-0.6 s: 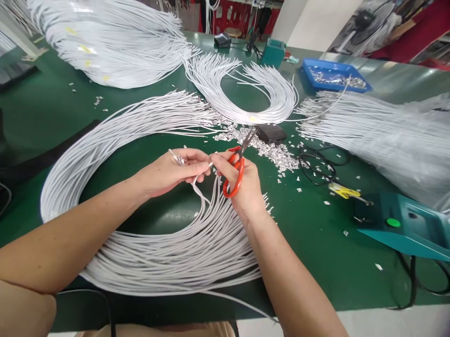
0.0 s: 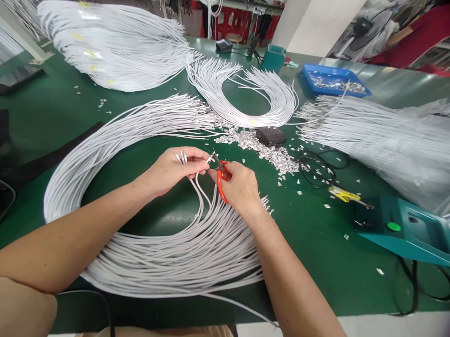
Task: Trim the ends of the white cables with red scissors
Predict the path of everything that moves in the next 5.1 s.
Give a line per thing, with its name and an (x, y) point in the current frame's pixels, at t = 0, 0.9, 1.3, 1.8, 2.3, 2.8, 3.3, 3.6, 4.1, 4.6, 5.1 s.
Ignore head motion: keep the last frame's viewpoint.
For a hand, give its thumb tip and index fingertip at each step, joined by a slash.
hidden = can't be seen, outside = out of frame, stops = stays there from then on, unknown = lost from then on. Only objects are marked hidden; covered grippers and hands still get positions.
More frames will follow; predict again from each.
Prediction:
red-handled scissors: (221, 175) (236, 171) (240, 167) (239, 167) (237, 170) (235, 170) (241, 168) (241, 167) (222, 176) (217, 176) (218, 174)
left hand: (211, 164)/(211, 161) (211, 163)/(212, 165) (214, 169)/(214, 173) (214, 173)/(208, 167) (212, 173)/(210, 155) (214, 169)/(215, 157) (216, 174)/(202, 172) (214, 170)/(199, 172) (213, 168)/(211, 163) (213, 171)/(206, 168) (214, 168)/(209, 166)
right hand: (211, 170)/(220, 181) (218, 164)/(219, 169) (216, 161)/(216, 166) (219, 156)/(218, 162) (224, 158)/(221, 158) (216, 160)/(213, 171) (221, 152)/(227, 174) (223, 152)/(223, 172) (211, 171)/(217, 180) (215, 173)/(218, 183) (215, 172)/(219, 182)

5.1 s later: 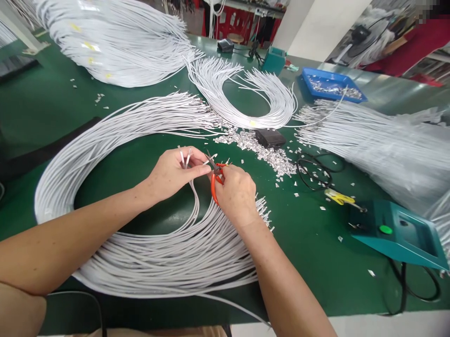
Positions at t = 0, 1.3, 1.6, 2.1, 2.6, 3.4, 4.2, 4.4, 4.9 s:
red-handled scissors: (217, 174) (223, 178) (236, 169) (242, 170) (236, 169) (219, 175) (239, 170) stops
left hand: (213, 168)/(209, 166) (212, 171)/(204, 170) (215, 171)/(205, 168) (212, 168)/(211, 156) (213, 170)/(213, 153) (213, 169)/(209, 163) (214, 170)/(205, 183) (214, 172)/(212, 176) (213, 171)/(207, 167)
right hand: (213, 172)/(217, 182) (209, 168)/(213, 176) (216, 157)/(215, 161) (229, 156)/(226, 157) (211, 160)/(212, 163) (212, 172)/(221, 185) (215, 164)/(209, 165) (215, 161)/(216, 167) (219, 156)/(217, 162)

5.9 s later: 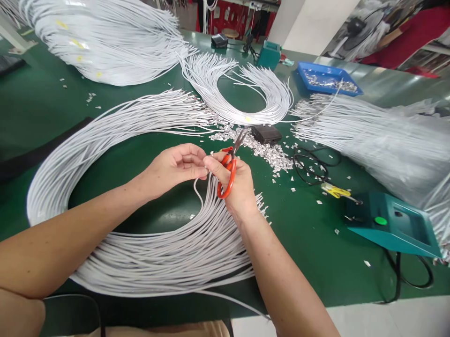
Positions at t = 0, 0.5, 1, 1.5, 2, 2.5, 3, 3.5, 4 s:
red-handled scissors: (230, 165) (217, 171) (216, 171) (235, 164) (235, 164) (236, 165) (234, 164) (235, 164) (231, 166)
handful of white cables: (197, 191) (194, 188) (192, 187) (188, 188) (189, 192) (195, 189) (193, 189) (188, 191) (192, 194)
left hand: (209, 171)/(205, 160) (206, 165)/(205, 161) (205, 163)/(204, 161) (204, 162)/(207, 167) (212, 167)/(207, 177) (208, 169)/(205, 164) (210, 169)/(209, 168) (208, 166)/(205, 177) (210, 174)/(207, 176)
right hand: (206, 156)/(210, 164) (208, 168)/(214, 176) (209, 168)/(215, 177) (214, 158)/(212, 159) (208, 160)/(212, 166) (210, 158)/(214, 166) (211, 157)/(210, 157) (210, 158)/(210, 157) (208, 162)/(209, 162)

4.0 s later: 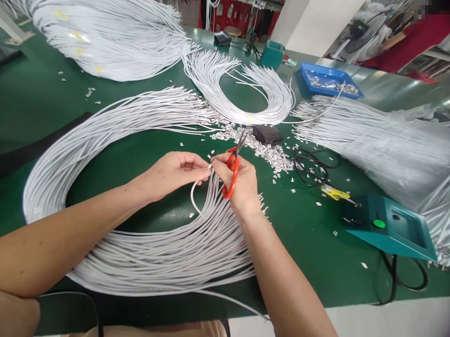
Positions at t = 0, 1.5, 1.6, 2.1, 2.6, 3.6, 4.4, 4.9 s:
red-handled scissors: (233, 166) (231, 165) (230, 167) (234, 164) (230, 166) (220, 169) (218, 169) (231, 166)
left hand: (212, 173)/(208, 175) (206, 163)/(206, 168) (205, 163)/(206, 167) (203, 161)/(203, 162) (204, 159)/(208, 140) (208, 162)/(204, 159) (206, 161)/(203, 159) (208, 168)/(205, 163)
right hand: (209, 161)/(210, 162) (210, 159)/(209, 158) (209, 159)/(208, 159) (219, 154)/(223, 168) (213, 157)/(209, 162) (220, 168)/(222, 176) (216, 169)/(225, 178) (211, 153)/(208, 160)

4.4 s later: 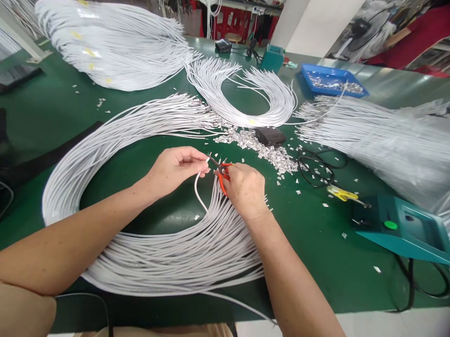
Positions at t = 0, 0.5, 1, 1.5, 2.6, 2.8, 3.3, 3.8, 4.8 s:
red-handled scissors: (221, 172) (234, 169) (259, 178) (278, 200) (303, 223) stops
handful of white cables: (196, 189) (193, 191) (204, 195) (204, 195) (202, 202) (177, 182) (190, 192) (202, 196) (202, 196)
left hand: (210, 164)/(207, 162) (212, 171)/(209, 166) (230, 152)/(229, 139) (277, 181)/(270, 154) (215, 207)/(213, 170) (192, 173)/(174, 137) (196, 198)/(198, 165) (222, 236)/(214, 230) unknown
right hand: (220, 171)/(229, 181) (214, 156)/(212, 163) (269, 181)/(267, 182) (294, 206)/(289, 201) (305, 226)/(302, 230) (304, 225)/(303, 232) stops

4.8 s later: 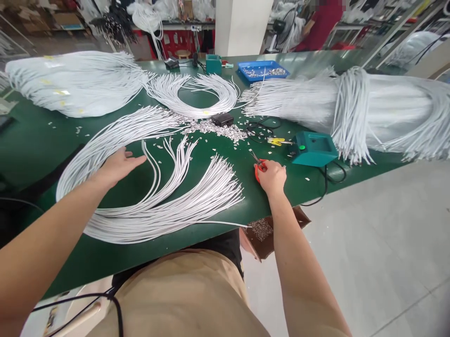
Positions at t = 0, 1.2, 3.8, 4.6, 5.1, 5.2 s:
red-handled scissors: (259, 166) (260, 167) (189, 166) (214, 199) (216, 171) (219, 145)
handful of white cables: (173, 180) (174, 174) (152, 172) (174, 176) (163, 168) (170, 163)
large curved bundle of white cables: (144, 226) (144, 226) (144, 226) (161, 239) (168, 231) (168, 231)
right hand: (258, 167)/(261, 172) (259, 167)/(265, 173) (166, 165)/(172, 169) (210, 202)/(213, 206) (206, 174)/(215, 178) (205, 145)/(213, 154)

